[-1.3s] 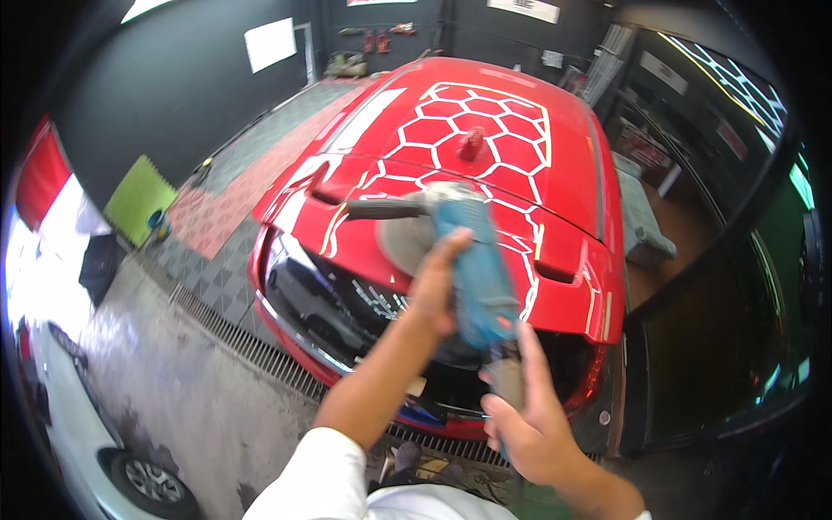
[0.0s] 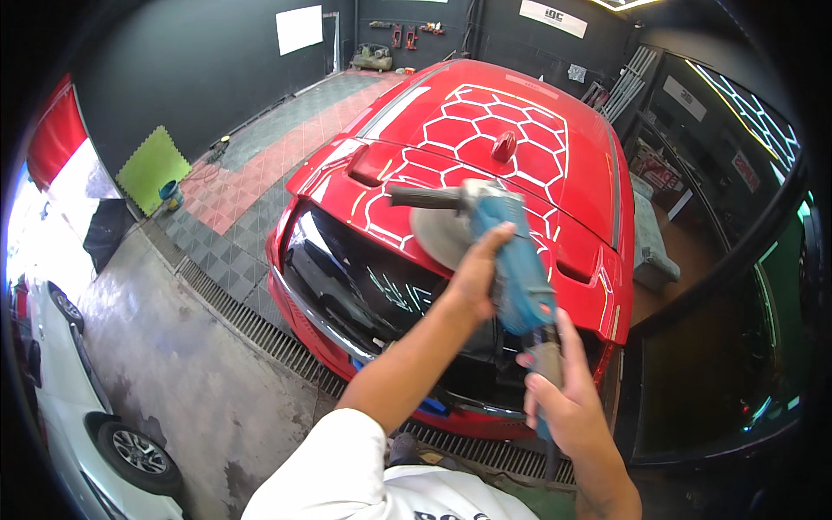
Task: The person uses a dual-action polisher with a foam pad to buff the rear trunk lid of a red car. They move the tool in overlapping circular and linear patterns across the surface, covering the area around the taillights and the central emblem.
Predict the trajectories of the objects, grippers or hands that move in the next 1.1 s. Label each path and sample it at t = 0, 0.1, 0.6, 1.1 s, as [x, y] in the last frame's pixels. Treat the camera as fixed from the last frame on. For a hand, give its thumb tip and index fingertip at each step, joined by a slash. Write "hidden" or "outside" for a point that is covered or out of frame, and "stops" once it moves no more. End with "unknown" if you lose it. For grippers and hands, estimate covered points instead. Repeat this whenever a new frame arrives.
blue electric polisher with foam pad: [504, 253] [549, 274] [453, 306] [473, 305]
left hand: [511, 223]/[525, 235] [555, 247]/[565, 259] [443, 268]/[452, 266] [444, 267]/[471, 276]
right hand: [534, 381]/[560, 312] [567, 403]/[597, 338] [510, 438]/[525, 359] [514, 448]/[531, 368]

